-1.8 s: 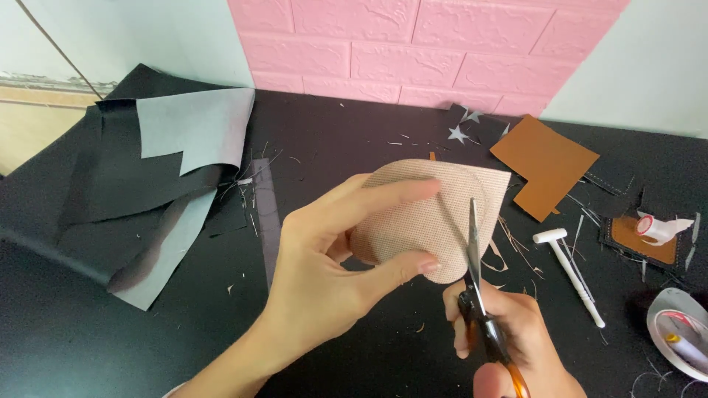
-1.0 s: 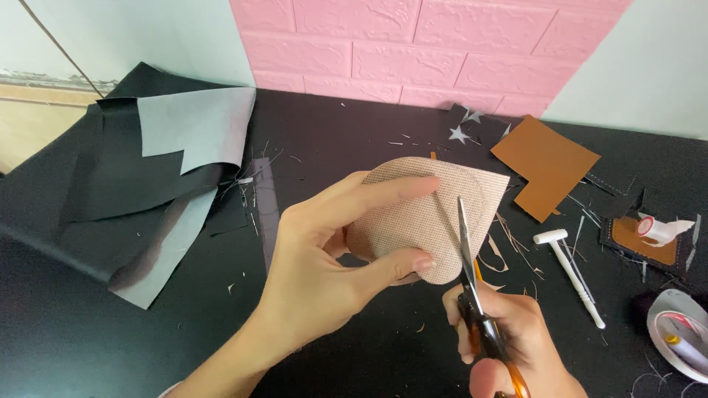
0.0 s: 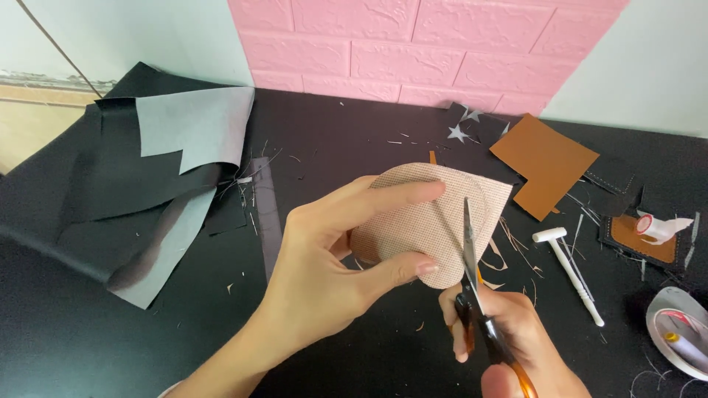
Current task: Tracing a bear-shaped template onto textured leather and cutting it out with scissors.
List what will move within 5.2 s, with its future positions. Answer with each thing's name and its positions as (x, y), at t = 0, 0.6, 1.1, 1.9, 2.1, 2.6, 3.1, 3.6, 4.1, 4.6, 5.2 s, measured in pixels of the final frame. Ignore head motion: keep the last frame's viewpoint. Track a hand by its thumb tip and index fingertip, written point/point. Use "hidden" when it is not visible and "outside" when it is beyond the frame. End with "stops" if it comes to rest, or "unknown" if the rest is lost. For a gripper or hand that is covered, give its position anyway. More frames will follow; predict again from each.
orange-handled scissors: (476, 303) (480, 300) (477, 297) (487, 296) (487, 296) (487, 293) (481, 284) (485, 295) (486, 295) (486, 293) (480, 288)
larger bear-shaped leather piece with beige textured back: (423, 224) (425, 235) (423, 236) (434, 240) (434, 240) (433, 240) (431, 236) (435, 241) (433, 242) (429, 242) (418, 240)
left hand: (432, 263)/(436, 193) (426, 243)/(414, 222) (426, 246)/(417, 224) (438, 250)/(423, 236) (437, 249)/(424, 235) (439, 250)/(424, 230) (434, 243)/(436, 212) (434, 252)/(440, 224) (435, 253)/(437, 228) (433, 254)/(430, 236) (425, 252)/(419, 231)
right hand: (509, 366)/(455, 346) (461, 275)/(445, 329) (502, 366)/(443, 332) (468, 320)/(455, 340) (464, 314)/(454, 338) (466, 316)/(454, 339) (470, 307)/(448, 330) (462, 316)/(447, 334) (463, 315)/(457, 338) (461, 316)/(458, 329) (454, 315)/(454, 324)

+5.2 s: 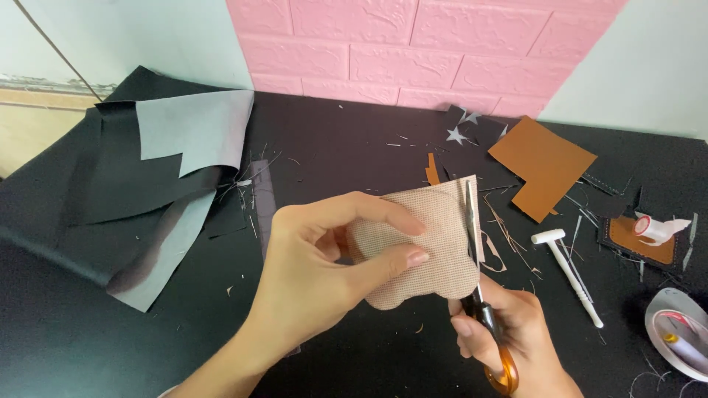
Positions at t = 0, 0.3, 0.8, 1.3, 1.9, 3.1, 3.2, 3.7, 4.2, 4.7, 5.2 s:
larger bear-shaped leather piece with beige textured back: (415, 242) (423, 250) (426, 252) (420, 244) (430, 246) (429, 239) (428, 239) (422, 233) (422, 235) (419, 232) (417, 236)
left hand: (422, 254)/(416, 234) (427, 261)/(423, 241) (429, 262)/(429, 243) (420, 252)/(416, 248) (423, 256)/(433, 239) (435, 255)/(434, 234) (434, 253)/(432, 233) (422, 250)/(424, 234) (419, 250)/(435, 234) stops
right hand: (452, 316)/(452, 325) (460, 326)/(454, 339) (460, 315)/(455, 337) (457, 314)/(459, 328) (468, 314)/(459, 333) (460, 310)/(455, 330) (461, 310)/(455, 330) (458, 309)/(463, 326) (458, 310)/(457, 331) stops

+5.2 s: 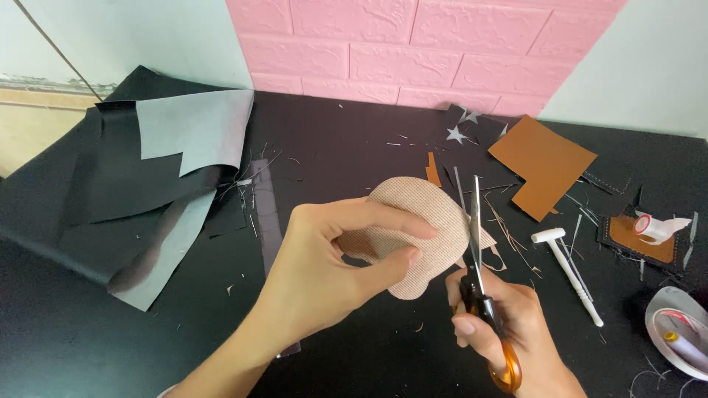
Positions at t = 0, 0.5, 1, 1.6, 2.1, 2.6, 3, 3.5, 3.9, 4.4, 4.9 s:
orange-handled scissors: (477, 283) (477, 281) (478, 284) (474, 283) (471, 282) (477, 286) (476, 285) (473, 283) (496, 271) (562, 239) (514, 214)
larger bear-shaped leather piece with beige textured back: (415, 233) (410, 227) (413, 229) (407, 228) (404, 225) (411, 234) (409, 234) (408, 233) (408, 226) (445, 242) (425, 220)
left hand: (410, 252)/(430, 236) (404, 249)/(422, 234) (426, 252)/(429, 236) (416, 251)/(424, 232) (415, 249)/(421, 231) (420, 260)/(430, 241) (417, 259)/(429, 240) (416, 258)/(427, 239) (406, 249)/(411, 175) (395, 239)/(451, 207) (421, 243)/(420, 203)
right hand: (453, 311)/(461, 325) (452, 310)/(462, 324) (454, 319)/(458, 322) (450, 316)/(461, 326) (449, 317)/(462, 327) (484, 353)/(459, 325) (479, 348)/(457, 325) (474, 347)/(460, 324) (491, 318)/(461, 300) (475, 268)/(502, 247) (472, 232)/(480, 217)

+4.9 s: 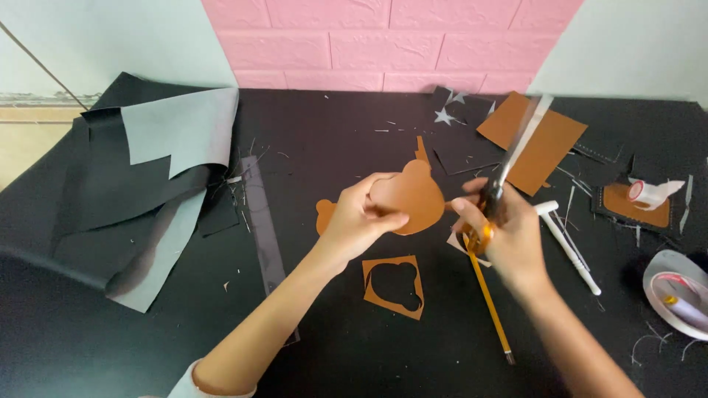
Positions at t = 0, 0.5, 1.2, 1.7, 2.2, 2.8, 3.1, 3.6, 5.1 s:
orange-handled scissors: (496, 186) (526, 216) (497, 214) stops
larger bear-shaped leather piece with beige textured back: (409, 200) (397, 230) (377, 253) (396, 246) (400, 241) (410, 242) (397, 248) (397, 260) (397, 257)
small brown bear-shaped template: (331, 218) (331, 218) (331, 218) (331, 218) (360, 235) (374, 253) (382, 266) (385, 261) hidden
left hand: (407, 222)/(404, 184) (392, 250)/(387, 197) (373, 267)/(372, 246) (362, 236)/(353, 255) (363, 250)/(360, 229) (384, 271)/(357, 231) (371, 253)/(368, 243) (377, 255)/(380, 232) (383, 264)/(378, 248)
right hand: (458, 208)/(465, 193) (524, 238)/(532, 230) (412, 272)/(400, 263) (407, 264)/(405, 271) (414, 258)/(411, 258) (430, 254)/(432, 236) (414, 262)/(421, 267) (411, 258)/(408, 259) (415, 252)/(413, 251)

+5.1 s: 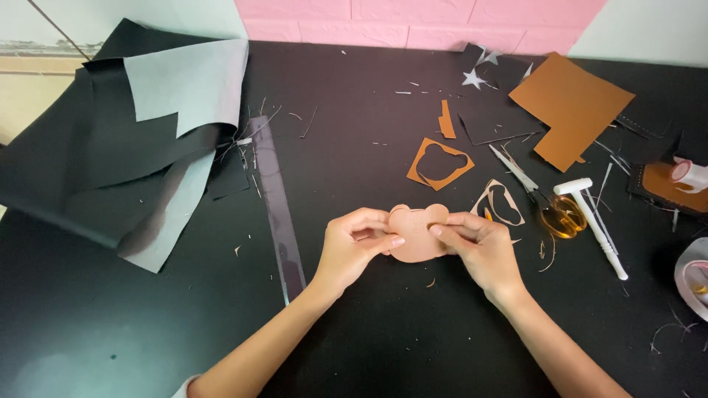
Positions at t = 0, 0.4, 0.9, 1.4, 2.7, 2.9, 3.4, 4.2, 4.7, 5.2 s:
orange-handled scissors: (539, 196) (539, 196) (539, 196) (539, 195) (407, 214) (424, 215) (473, 217) (473, 288) (468, 289) (468, 293)
larger bear-shaped leather piece with beige textured back: (417, 233) (434, 215) (404, 224) (402, 207) (399, 151) (414, 163) (420, 169) (421, 196) (422, 209) (421, 215)
left hand: (402, 240)/(397, 223) (390, 228)/(371, 200) (408, 240)/(409, 219) (393, 223)/(398, 201) (402, 186)/(414, 154) (417, 196)/(432, 149) (424, 212)/(445, 142) (422, 232)/(445, 164) (425, 251)/(453, 140) (422, 254)/(457, 144)
right hand: (436, 228)/(434, 228) (459, 217)/(459, 207) (507, 200)/(506, 176) (548, 214)/(563, 190) (412, 220)/(416, 210) (403, 214)/(415, 213) (463, 214)/(451, 194) (503, 352)/(434, 308) (496, 367)/(440, 307) (492, 372)/(451, 318)

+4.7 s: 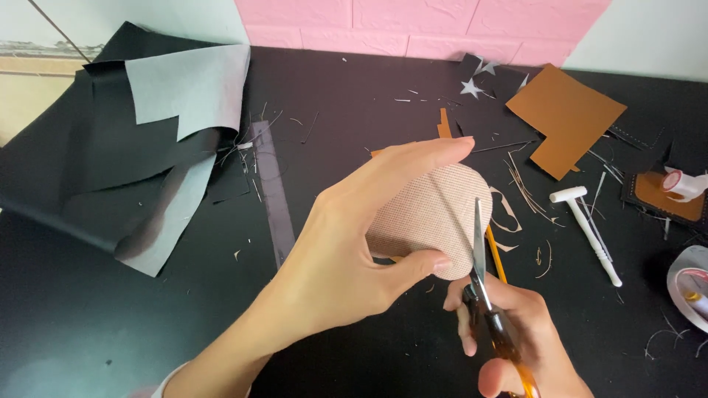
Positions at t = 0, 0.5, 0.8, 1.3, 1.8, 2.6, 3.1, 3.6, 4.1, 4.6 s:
orange-handled scissors: (481, 294) (483, 299) (483, 302) (493, 298) (494, 301) (496, 307) (499, 308) stops
larger bear-shaped leather piece with beige textured back: (431, 217) (431, 222) (431, 226) (439, 223) (439, 226) (440, 237) (442, 249) (448, 264) stops
left hand: (433, 257)/(463, 150) (430, 260)/(467, 154) (428, 264)/(466, 157) (441, 241)/(460, 171) (450, 231)/(420, 158) (454, 240)/(430, 166) (455, 248)/(439, 178) (459, 258)/(444, 196) stops
right hand: (503, 372)/(444, 312) (500, 377)/(455, 324) (501, 379)/(457, 326) (515, 375)/(449, 321) (521, 369)/(443, 316) (523, 382)/(448, 321) (477, 348)/(451, 322) (474, 337)/(460, 332) (474, 331)/(461, 331) (472, 325)/(463, 335)

